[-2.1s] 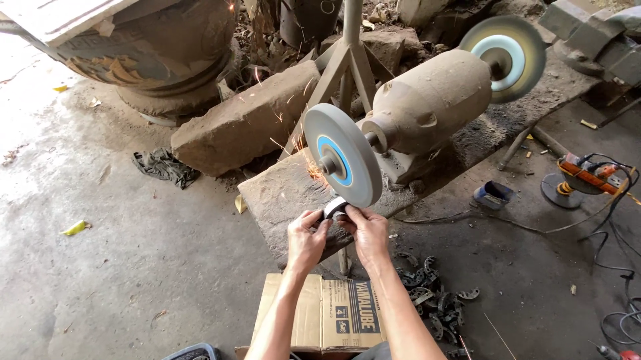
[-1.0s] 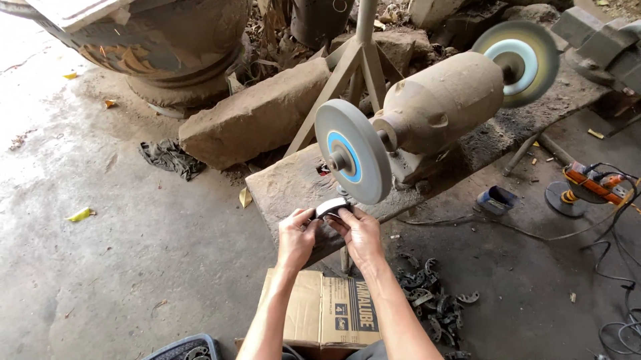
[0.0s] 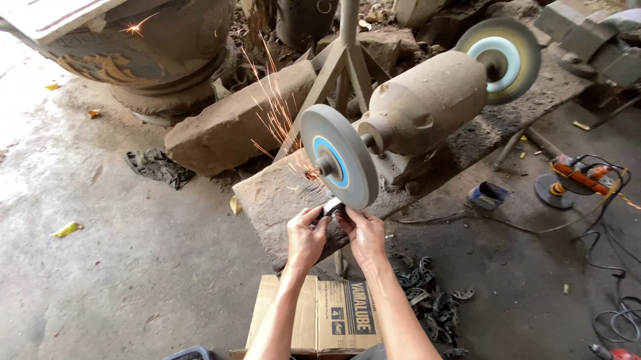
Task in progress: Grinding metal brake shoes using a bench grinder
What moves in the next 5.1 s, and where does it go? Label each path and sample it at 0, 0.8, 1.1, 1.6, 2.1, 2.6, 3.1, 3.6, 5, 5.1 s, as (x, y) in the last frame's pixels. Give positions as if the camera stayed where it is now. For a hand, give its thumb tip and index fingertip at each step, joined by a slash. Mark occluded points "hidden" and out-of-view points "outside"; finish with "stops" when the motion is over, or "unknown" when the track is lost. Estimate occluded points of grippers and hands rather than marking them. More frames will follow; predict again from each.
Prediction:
left hand: (330, 218)/(328, 208) (323, 216)/(321, 205) (330, 216)/(328, 208) (325, 218)/(323, 208) (314, 219)/(313, 207) (321, 219)/(319, 208) (323, 218)/(320, 206) (320, 220)/(318, 210) (346, 223)/(347, 215) (345, 221)/(346, 214)
right hand: (345, 203)/(348, 205) (342, 199)/(342, 199) (350, 204)/(350, 202) (343, 203)/(342, 202) (334, 202)/(335, 200) (339, 202)/(339, 202) (342, 205)/(341, 205) (339, 209)/(339, 208) (357, 204)/(357, 202) (357, 205)/(358, 204)

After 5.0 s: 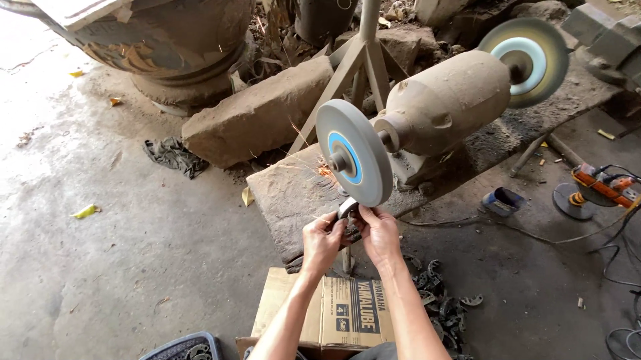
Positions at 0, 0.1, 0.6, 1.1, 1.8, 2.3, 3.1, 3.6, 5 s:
curved metal brake shoe: (347, 207) (347, 208) (344, 209) (358, 215) (350, 207) (353, 206) (360, 211) (341, 208) (339, 200)
left hand: (350, 222)/(351, 214) (349, 220)/(350, 213) (336, 222)/(335, 213) (357, 211)/(358, 213) (349, 216)/(349, 212) (349, 215)/(350, 209) (358, 215)/(361, 215) (329, 219)/(330, 208) (331, 219)/(333, 212)
right hand: (361, 203)/(362, 202) (361, 204)/(363, 203) (357, 207)/(356, 205) (376, 200)/(375, 200) (370, 202)/(368, 200) (369, 202)/(368, 200) (376, 202)/(374, 201) (350, 208)/(347, 205) (349, 202)/(347, 200)

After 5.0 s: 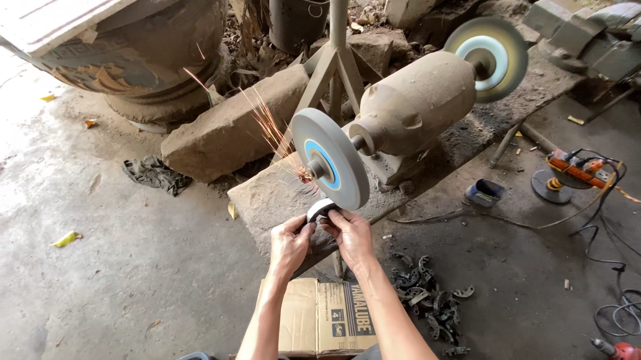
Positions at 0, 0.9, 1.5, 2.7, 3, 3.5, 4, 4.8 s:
curved metal brake shoe: (320, 208) (318, 209) (318, 209) (340, 210) (329, 214) (327, 215) (338, 212) (311, 238)
left hand: (314, 228)/(316, 221) (313, 223)/(315, 215) (313, 221)/(312, 213) (329, 213)/(331, 215) (323, 226)/(327, 226) (316, 230)/(314, 221) (329, 219)/(328, 209) (306, 259)/(301, 248)
right hand: (331, 210)/(329, 207) (331, 209)/(329, 208) (330, 210)/(327, 209) (352, 211)/(350, 213) (340, 209)/(341, 210) (337, 216)/(337, 212) (353, 210)/(352, 210) (321, 230)/(319, 229)

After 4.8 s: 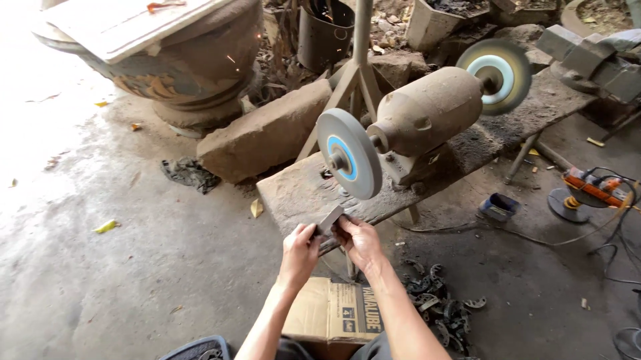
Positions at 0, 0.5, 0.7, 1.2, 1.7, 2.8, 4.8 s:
curved metal brake shoe: (330, 221) (285, 322) (277, 349) outside outside outside hidden
left hand: (323, 237)/(320, 226) (292, 352)/(290, 336) outside outside outside outside (305, 283)/(307, 276)
right hand: (339, 216)/(337, 216) (288, 307)/(282, 307) (280, 332)/(276, 330) (279, 339)/(270, 329) (386, 278)/(379, 267) (371, 290)/(368, 283) (452, 279)/(455, 278)

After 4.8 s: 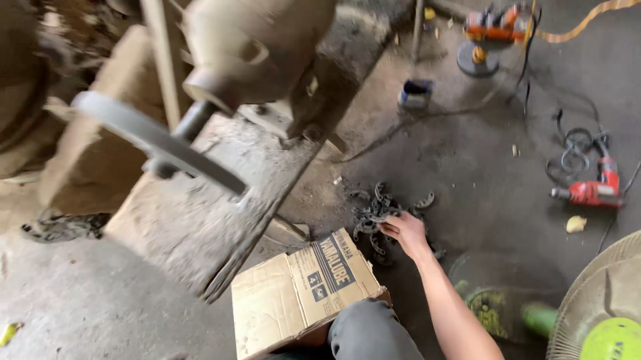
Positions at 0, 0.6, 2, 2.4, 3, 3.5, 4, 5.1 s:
curved metal brake shoe: (386, 220) (252, 230) (224, 214) (228, 214) (224, 215) (217, 219) (227, 222) (218, 218)
left hand: (206, 348)/(205, 336) (254, 241)/(244, 239) (220, 219)/(219, 215) (220, 220)/(219, 216) (219, 228)/(218, 223) (213, 233)/(211, 228) (228, 231)/(228, 224) (216, 234)/(212, 223)
right hand: (385, 220)/(388, 214) (263, 201)/(268, 209) (246, 198)/(249, 195) (246, 198)/(249, 193) (244, 201)/(246, 197) (236, 204)/(238, 200) (240, 201)/(242, 198) (232, 203)/(232, 202)

